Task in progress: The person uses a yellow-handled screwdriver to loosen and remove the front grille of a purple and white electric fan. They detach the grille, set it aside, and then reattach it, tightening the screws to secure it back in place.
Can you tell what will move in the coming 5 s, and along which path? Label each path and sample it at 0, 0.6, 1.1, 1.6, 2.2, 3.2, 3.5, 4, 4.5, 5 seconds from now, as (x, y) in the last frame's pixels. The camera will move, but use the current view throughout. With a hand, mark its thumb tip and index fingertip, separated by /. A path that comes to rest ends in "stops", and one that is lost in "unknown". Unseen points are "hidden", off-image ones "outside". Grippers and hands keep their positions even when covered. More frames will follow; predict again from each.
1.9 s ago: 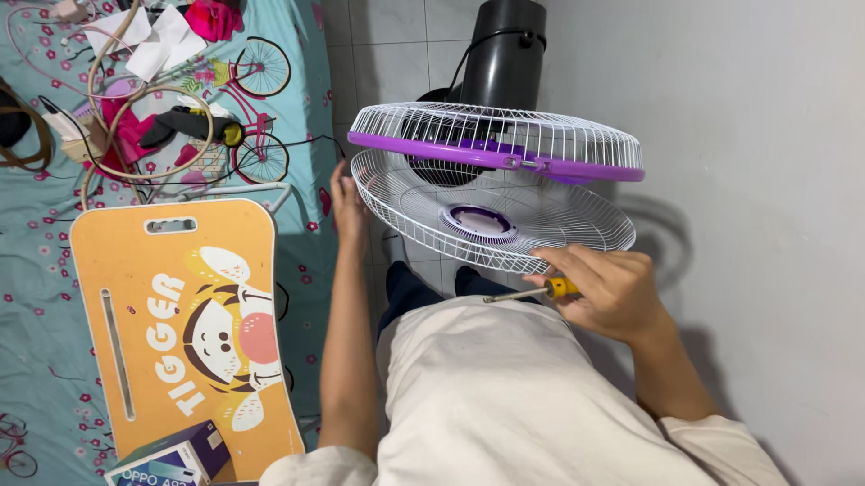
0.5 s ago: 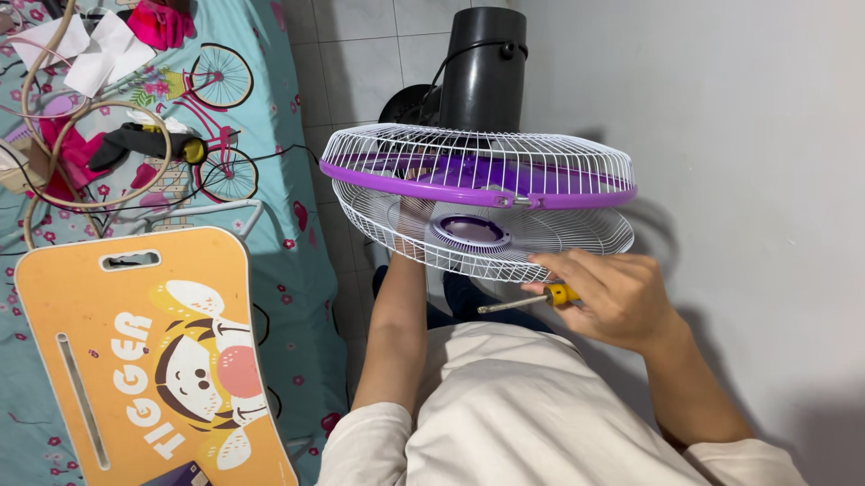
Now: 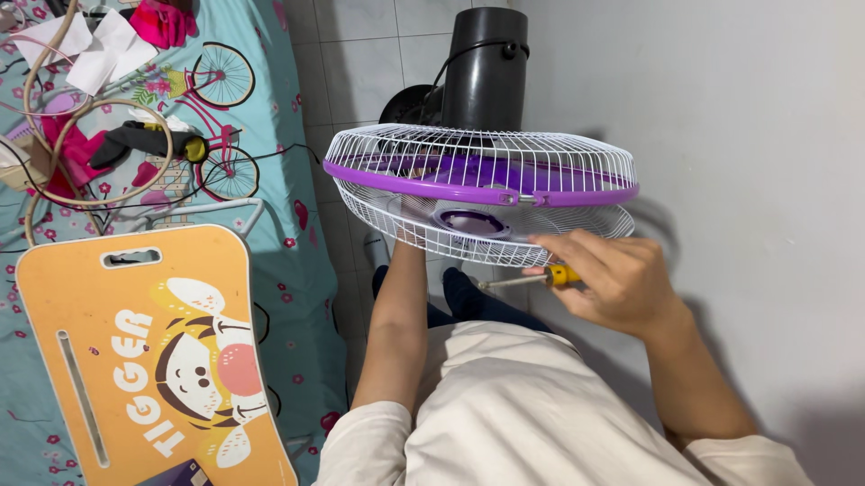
yellow-handled screwdriver: (545, 277) (545, 253) (558, 260) (571, 247) (554, 271) (535, 310) (540, 300) (543, 293) stops
white wire front grille with purple hub: (474, 221) (473, 216) (473, 215) (471, 214) (472, 221) (453, 237) (458, 233) stops
left hand: (416, 165)/(422, 157) (414, 166)/(421, 157) (416, 165)/(423, 156) (417, 163)/(425, 155) (417, 167)/(427, 158) (370, 164)/(376, 153) (352, 160)/(370, 153) (352, 161)/(369, 145) (356, 158)/(373, 150) (360, 167)/(377, 161)
right hand: (547, 269)/(541, 238) (555, 252)/(539, 217) (566, 250)/(533, 220) (556, 227)/(542, 209) (520, 252)/(536, 231) (516, 311)/(548, 291) (515, 299)/(552, 282) (518, 292)/(552, 274) stops

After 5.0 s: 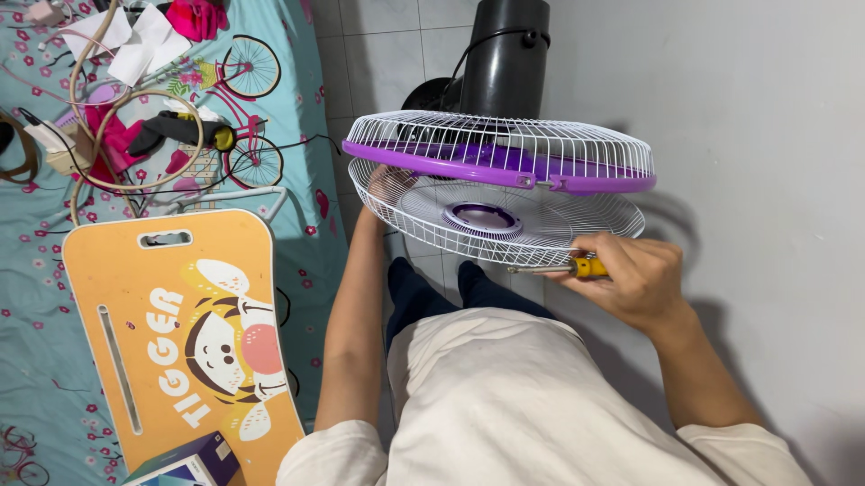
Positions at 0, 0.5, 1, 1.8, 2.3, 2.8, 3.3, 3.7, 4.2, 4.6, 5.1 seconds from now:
yellow-handled screwdriver: (572, 269) (572, 263) (581, 316) (564, 316) (564, 309) (565, 296) (559, 278) (563, 273) (561, 254) stops
white wire front grille with purple hub: (485, 217) (485, 216) (490, 243) (479, 236) (480, 233) (480, 229) (481, 221) (481, 220) (483, 213) (482, 206) (482, 202)
purple fan rim ring: (497, 174) (497, 174) (497, 174) (497, 174) (494, 175) (490, 177) (487, 179) stops
left hand: (386, 156)/(402, 151) (387, 159)/(397, 153) (383, 168)/(370, 139) (393, 162)/(388, 134) (381, 155)/(388, 135) (380, 167)/(394, 137) (381, 157)/(393, 138) (378, 153)/(393, 136) (380, 150)/(393, 135) (383, 148)/(397, 135) (408, 178)/(412, 170)
right hand: (545, 270)/(582, 251) (544, 268)/(585, 248) (554, 314)/(593, 293) (542, 311)/(575, 295) (536, 306)/(575, 287) (535, 294)/(573, 275) (541, 277)/(574, 259) (540, 276)/(575, 256) (539, 259)/(575, 235) (547, 248)/(569, 213) (541, 243)/(575, 212)

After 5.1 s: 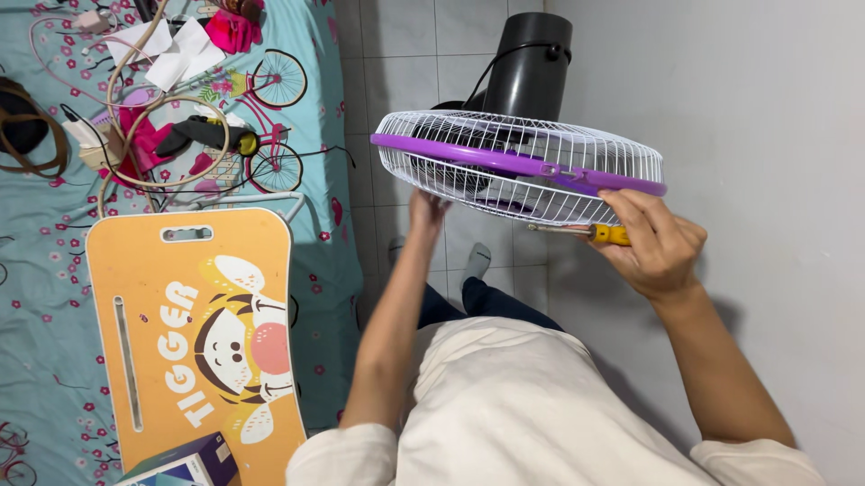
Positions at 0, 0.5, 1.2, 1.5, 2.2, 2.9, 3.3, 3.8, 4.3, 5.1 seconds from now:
yellow-handled screwdriver: (591, 232) (588, 235) (581, 233) (605, 256) (653, 205) (646, 204) (661, 201) (618, 223) (547, 250) (369, 310)
white wire front grille with purple hub: (506, 198) (498, 202) (500, 204) (498, 203) (509, 202) (515, 198) (516, 200) (474, 250) (323, 380) (156, 432)
purple fan rim ring: (518, 165) (518, 165) (518, 165) (518, 165) (508, 170) (514, 168) (544, 150) (531, 148) (487, 205) (354, 310)
left hand: (429, 181)/(433, 174) (521, 224)/(500, 206) (524, 222)/(498, 205) (527, 220)/(501, 203) (529, 226)/(503, 207) (528, 220)/(503, 204) (534, 228)/(513, 215) (484, 271)/(459, 271) (375, 361)/(333, 390) (245, 440)/outside
right hand: (570, 224)/(606, 191) (567, 226)/(605, 193) (566, 226)/(599, 192) (576, 230)/(618, 197) (639, 211)/(620, 184) (633, 218)/(627, 190) (637, 212)/(639, 181) (624, 193)/(638, 175) (548, 226)/(551, 215) (365, 305)/(367, 298)

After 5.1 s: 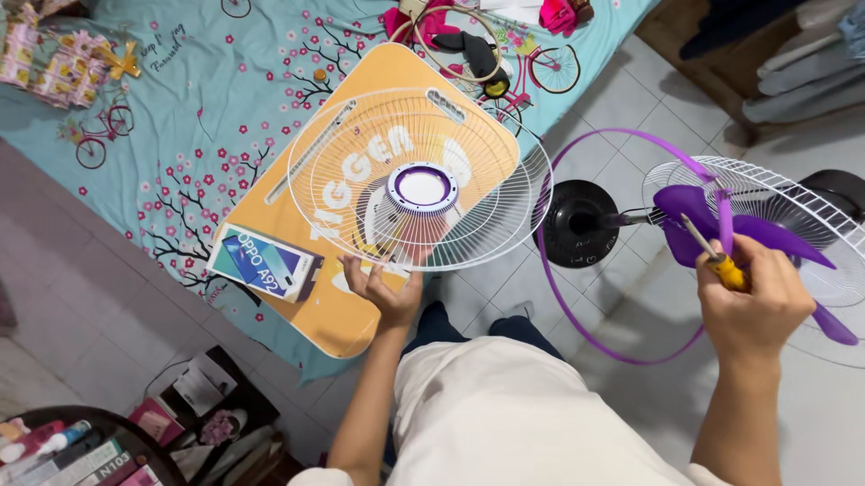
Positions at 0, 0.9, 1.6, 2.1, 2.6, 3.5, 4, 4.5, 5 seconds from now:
yellow-handled screwdriver: (716, 257) (841, 315) outside outside outside outside outside (590, 272) (575, 253)
white wire front grille with purple hub: (422, 186) (416, 157) (379, 146) (379, 146) (379, 146) (379, 146) (379, 146) (379, 146) (423, 172)
purple fan rim ring: (632, 246) (698, 258) (772, 265) (778, 255) (774, 259) (775, 269) (740, 266) stops
left hand: (419, 255)/(383, 257) (507, 231)/(491, 204) (778, 186)/(824, 173) (791, 179)/(830, 167) (787, 184)/(829, 171) (790, 185)/(835, 168) (722, 167)/(756, 150) (466, 268)/(451, 230) (424, 276)/(427, 258)
right hand: (717, 250)/(732, 247) (814, 297)/(840, 283) outside outside outside outside outside (583, 275)/(588, 269) (559, 249)/(564, 245)

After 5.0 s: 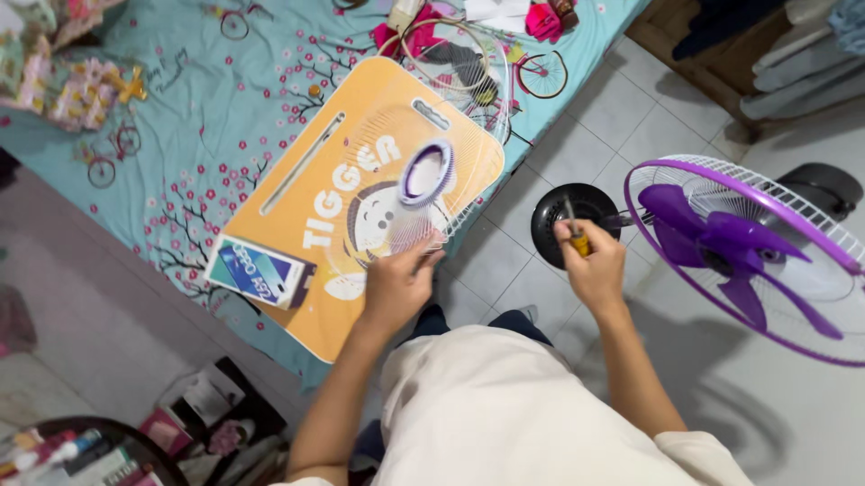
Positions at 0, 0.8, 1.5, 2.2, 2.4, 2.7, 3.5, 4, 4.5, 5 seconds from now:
yellow-handled screwdriver: (576, 231) (636, 275) (613, 355) (701, 423) (749, 441) (769, 424) (784, 426) (795, 429) (773, 373) (772, 365)
white wire front grille with purple hub: (427, 173) (521, 245) (553, 318) (600, 338) (630, 315) (603, 304) (692, 347) (621, 344) (612, 299) (622, 293)
purple fan rim ring: (757, 261) (757, 261) (757, 261) (757, 261) (757, 261) (757, 261) (701, 252) (687, 257) (733, 253) (737, 254)
left hand: (434, 260)/(435, 242) (401, 189)/(413, 191) (575, 341)/(575, 325) (628, 358)/(642, 339) (623, 188)/(641, 171) (567, 190)/(575, 164) (630, 193)/(629, 187) (610, 212)/(616, 194) (579, 153)/(592, 157) (591, 147)/(607, 159)
right hand: (560, 228)/(564, 224) (611, 235)/(622, 229) (607, 343)/(626, 345) (675, 409)/(730, 407) (724, 424)/(777, 431) (747, 410)/(799, 423) (766, 409)/(816, 427) (773, 405)/(824, 428) (759, 355)/(800, 367) (754, 343)/(799, 358)

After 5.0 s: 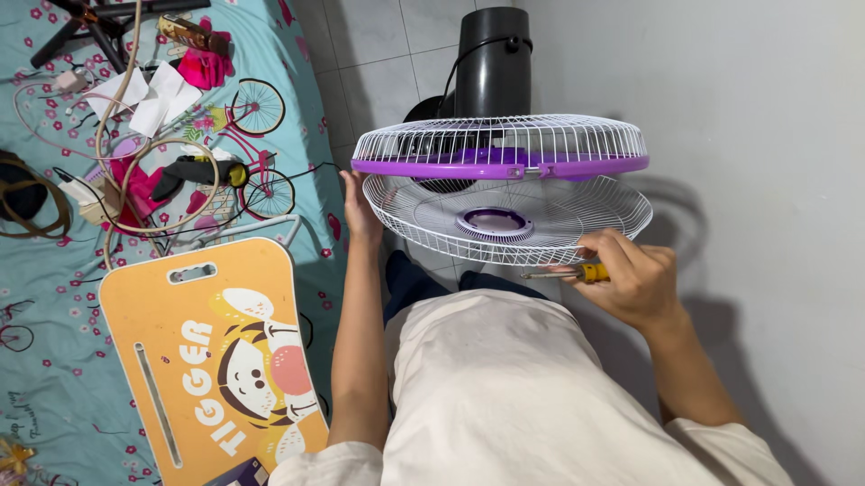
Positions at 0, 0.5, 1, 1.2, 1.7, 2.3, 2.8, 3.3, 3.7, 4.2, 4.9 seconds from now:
yellow-handled screwdriver: (576, 273) (572, 269) (571, 260) (572, 251) (569, 235) (572, 281) (570, 271) (577, 260) (579, 235) stops
white wire front grille with purple hub: (496, 221) (494, 220) (493, 217) (492, 212) (486, 208) (492, 229) (489, 222) (490, 214) (494, 206) (483, 204) (487, 203)
left hand: (340, 175)/(367, 158) (343, 173)/(370, 159) (347, 173)/(373, 159) (351, 172)/(371, 160) (356, 174)/(365, 157) (372, 173)/(363, 155) (371, 171)/(370, 160) (371, 172)/(370, 158) (371, 172)/(369, 158) (386, 215)/(380, 206) (496, 223)/(485, 209)
right hand: (552, 265)/(588, 248) (553, 261)/(584, 245) (550, 255)/(581, 235) (549, 247)/(582, 228) (541, 236)/(577, 211) (540, 276)/(579, 254) (547, 262)/(580, 245) (555, 250)/(585, 231) (557, 227)/(588, 203) (550, 226)/(588, 195) (548, 225)/(588, 193)

